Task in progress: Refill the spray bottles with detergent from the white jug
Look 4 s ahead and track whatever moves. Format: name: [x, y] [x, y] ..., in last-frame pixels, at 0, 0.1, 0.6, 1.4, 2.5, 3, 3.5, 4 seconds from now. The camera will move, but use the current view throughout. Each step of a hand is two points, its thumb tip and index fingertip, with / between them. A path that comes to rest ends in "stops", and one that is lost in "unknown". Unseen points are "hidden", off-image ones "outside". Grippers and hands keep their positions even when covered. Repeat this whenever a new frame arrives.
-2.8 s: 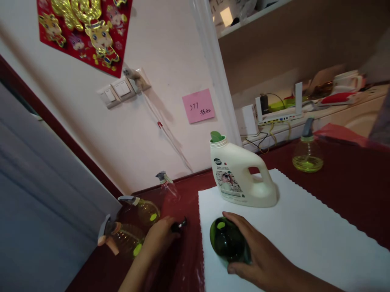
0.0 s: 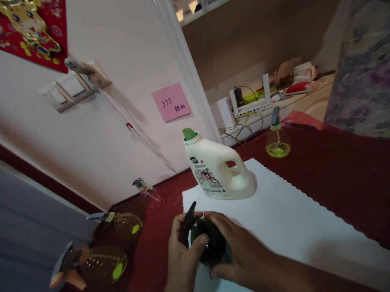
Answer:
dark green round bottle: [211, 244] [211, 245] [212, 249] [207, 259] [213, 254] [213, 256] [209, 255] [214, 250]
black pump head with tube: [196, 225] [197, 224] [201, 221] [197, 235] [198, 234] [197, 233] [204, 221] [211, 217]
left hand: [205, 234]/[195, 216] [205, 231]/[198, 217] [200, 232]/[203, 218] [209, 244]/[206, 223] [211, 237]/[206, 224] [206, 239]/[208, 224] [173, 224]/[190, 215] [176, 220]/[189, 214]
right hand: [216, 278]/[202, 217] [216, 279]/[202, 217] [219, 240]/[201, 213] [206, 231]/[182, 234] [204, 231]/[181, 234] [205, 233]/[183, 235] [217, 263]/[210, 203] [222, 285]/[209, 218]

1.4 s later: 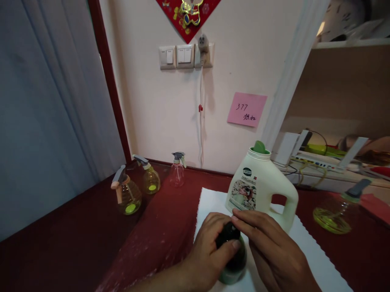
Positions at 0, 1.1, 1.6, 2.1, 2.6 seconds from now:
black pump head with tube: [231, 230] [233, 231] [231, 229] [232, 223] [238, 224]
left hand: [240, 246]/[242, 227] [241, 242]/[238, 227] [237, 239]/[240, 229] [204, 205]/[215, 208] [205, 203]/[210, 206]
right hand: [251, 235]/[231, 221] [254, 234]/[232, 221] [252, 236]/[233, 222] [236, 265]/[242, 213] [226, 286]/[235, 224]

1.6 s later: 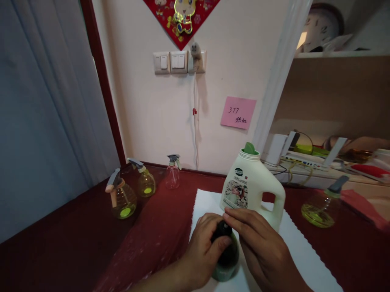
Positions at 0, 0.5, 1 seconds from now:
left hand: [230, 237]/[233, 227] [199, 206]/[209, 209] [200, 204]/[205, 207]
right hand: [243, 232]/[224, 220] [229, 262]/[235, 212] [220, 283]/[228, 223]

